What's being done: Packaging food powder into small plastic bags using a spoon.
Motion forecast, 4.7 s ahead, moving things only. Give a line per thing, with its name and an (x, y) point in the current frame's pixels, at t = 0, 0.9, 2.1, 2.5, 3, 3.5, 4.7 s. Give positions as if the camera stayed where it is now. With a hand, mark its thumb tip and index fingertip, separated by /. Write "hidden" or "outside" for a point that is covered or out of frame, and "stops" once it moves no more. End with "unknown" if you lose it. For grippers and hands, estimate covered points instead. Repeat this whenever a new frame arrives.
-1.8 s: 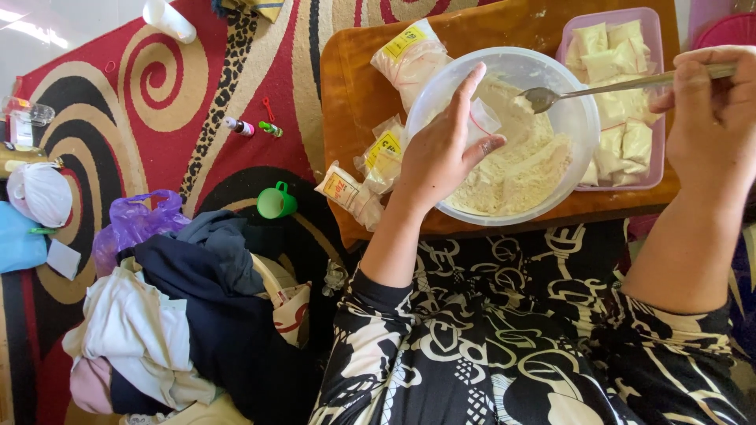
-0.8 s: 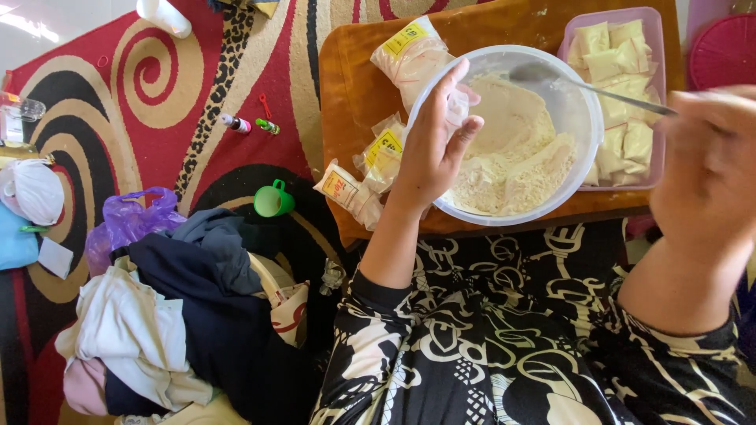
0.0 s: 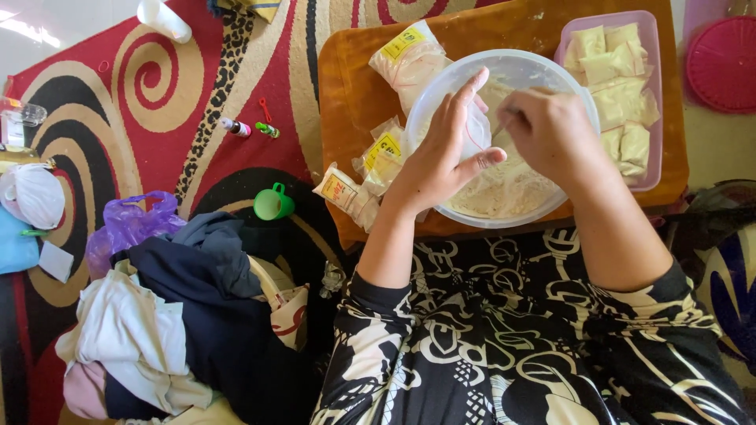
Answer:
long metal spoon: (501, 128) (625, 87) (626, 87) (629, 89) (542, 146) (538, 144) (557, 114)
left hand: (507, 154)/(481, 73) (515, 167)/(479, 130) (516, 174)/(477, 140) (516, 167)/(475, 133) (514, 158)/(480, 133) (499, 140)/(478, 118) (500, 148)/(474, 114)
right hand: (509, 117)/(502, 116) (680, 63)/(677, 71) (686, 71)/(685, 68) (707, 68)/(697, 66) (573, 137)/(574, 151) (592, 162)/(597, 168) (603, 87)/(598, 91)

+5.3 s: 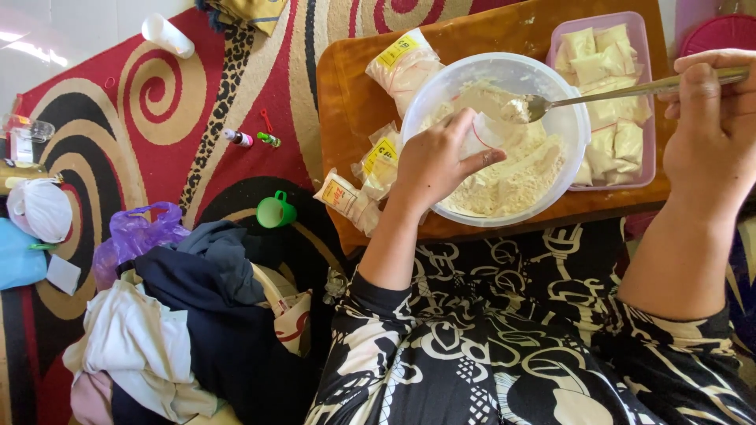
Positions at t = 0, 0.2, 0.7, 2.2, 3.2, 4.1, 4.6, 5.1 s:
long metal spoon: (626, 91) (628, 92) (540, 135) (595, 98) (517, 151) (531, 122) (525, 121) (609, 95)
small clear zip bag: (482, 135) (482, 135) (486, 131) (470, 124) (477, 127) (461, 116) (461, 117) (466, 121)
left hand: (505, 156)/(467, 132) (505, 156)/(469, 128) (498, 144)/(477, 133) (499, 143)/(477, 96) (498, 142)/(469, 129) (489, 131)/(467, 109) (497, 136)/(468, 106) (495, 134)/(467, 110)
right hand: (701, 69)/(692, 66) (703, 66)/(694, 68) (574, 114)/(577, 126) (658, 74)/(653, 74) (538, 156)/(541, 152) (554, 109)/(551, 102) (545, 105)/(545, 107) (666, 74)/(665, 80)

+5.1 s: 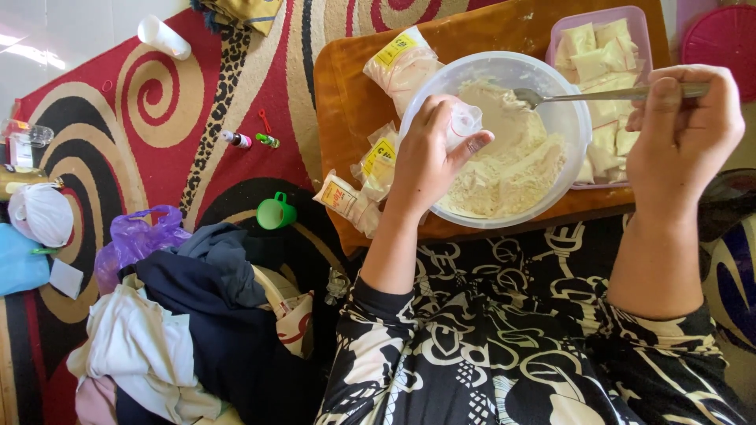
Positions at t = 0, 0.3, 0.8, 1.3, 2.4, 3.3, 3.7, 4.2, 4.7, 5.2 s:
long metal spoon: (608, 94) (628, 92) (558, 122) (526, 154) (549, 113) (562, 121) (529, 141) (569, 108) (520, 128) (585, 90)
small clear zip bag: (464, 123) (476, 129) (477, 131) (468, 126) (445, 121) (477, 132) (468, 121) (457, 115) (456, 121) (460, 123)
left hand: (494, 135)/(465, 112) (500, 144)/(465, 118) (501, 146)/(469, 129) (492, 141)/(473, 117) (472, 128)/(453, 93) (498, 145)/(471, 134) (494, 138)/(471, 112) (477, 128)/(462, 111) (488, 135)/(461, 112) (490, 137)/(463, 118)
right hand: (666, 72)/(664, 78) (713, 73)/(700, 74) (611, 100)/(610, 106) (559, 165)/(563, 177) (590, 90)/(587, 88) (616, 99)/(613, 104) (579, 147)/(572, 170) (604, 87)/(601, 92) (547, 107)/(541, 111) (644, 66)/(642, 66)

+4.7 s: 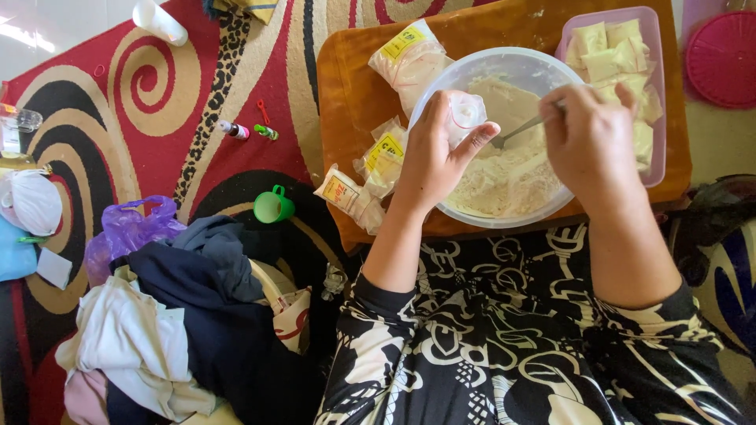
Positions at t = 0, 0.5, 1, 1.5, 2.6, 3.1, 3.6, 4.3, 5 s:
long metal spoon: (527, 125) (594, 87) (525, 127) (594, 92) (573, 94) (515, 133) (545, 115) (635, 99) (623, 97)
small clear zip bag: (465, 116) (469, 118) (470, 118) (472, 118) (452, 108) (457, 121) (457, 118) (469, 126) (482, 128)
left hand: (498, 130)/(471, 107) (499, 132)/(472, 113) (501, 133)/(475, 114) (503, 133)/(475, 114) (471, 114)/(467, 101) (492, 130)/(464, 92) (482, 123)/(467, 104) (492, 134)/(474, 117) (500, 142)/(474, 125)
right hand: (555, 105)/(549, 108) (654, 64)/(653, 64) (546, 102)/(543, 110) (662, 60)/(661, 60) (618, 81)/(618, 83) (509, 136)/(514, 136) (577, 91)/(577, 91) (689, 77)/(686, 85) (698, 72)/(690, 75)

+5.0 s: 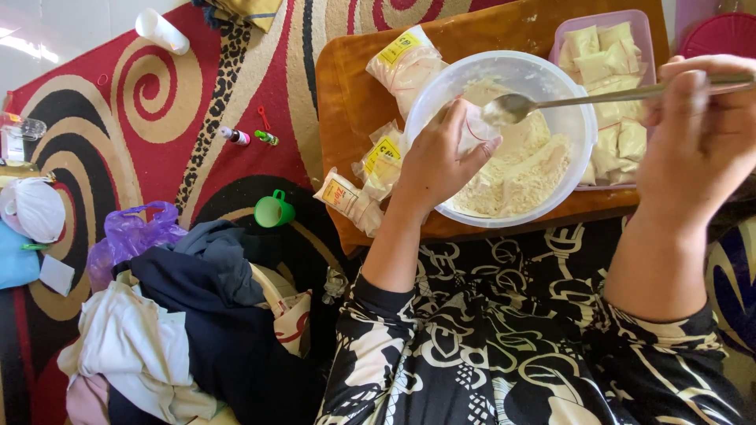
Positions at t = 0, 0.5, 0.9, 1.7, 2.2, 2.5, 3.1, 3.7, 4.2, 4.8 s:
long metal spoon: (614, 96) (521, 147) (583, 99) (544, 106) (621, 81) (611, 93) (535, 137) (505, 134) (544, 103) (630, 83)
small clear zip bag: (477, 128) (476, 126) (463, 118) (465, 118) (473, 121) (479, 123) (474, 122) (461, 116) (460, 110) (476, 122)
left hand: (494, 141)/(469, 125) (495, 137)/(478, 117) (483, 129)/(472, 113) (498, 134)/(471, 89) (500, 133)/(474, 109) (501, 135)/(472, 118) (495, 133)/(481, 115) (493, 132)/(467, 105) (493, 126)/(466, 97) (501, 134)/(473, 116)
right hand: (686, 71)/(678, 73) (555, 157)/(555, 170) (617, 95)/(620, 96) (579, 89)/(575, 86) (695, 55)/(688, 59) (684, 66)/(678, 66) (580, 142)/(580, 151) (525, 110)/(522, 109) (583, 76)/(579, 76) (720, 60)/(701, 60)

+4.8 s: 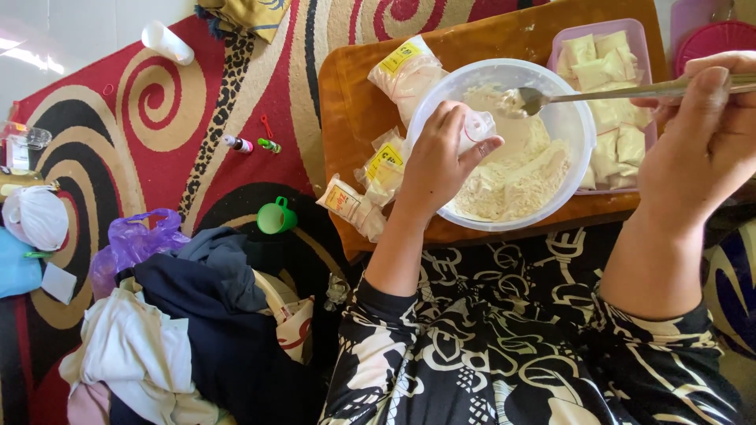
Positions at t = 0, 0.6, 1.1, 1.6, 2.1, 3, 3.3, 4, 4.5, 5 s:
long metal spoon: (626, 92) (521, 143) (588, 103) (510, 133) (607, 93) (516, 150) (518, 146) (522, 140) hidden hidden
small clear zip bag: (477, 129) (475, 124) (460, 121) (460, 127) (470, 126) (475, 128) (470, 126) (473, 127) (486, 141) (503, 135)
left hand: (501, 141)/(474, 123) (500, 144)/(479, 119) (481, 130)/(472, 111) (497, 141)/(468, 112) (497, 137)/(473, 114) (497, 139)/(479, 121) (492, 136)/(474, 114) (496, 140)/(476, 119) (502, 151)/(483, 131) (504, 155)/(485, 116)
right hand: (712, 70)/(694, 70) (547, 149)/(552, 152) (635, 92)/(630, 93) (523, 114)/(523, 115) (669, 62)/(661, 67) (536, 154)/(542, 157) (613, 159)/(607, 171) (537, 122)/(537, 108) (503, 153)/(505, 142) (536, 146)/(532, 147)

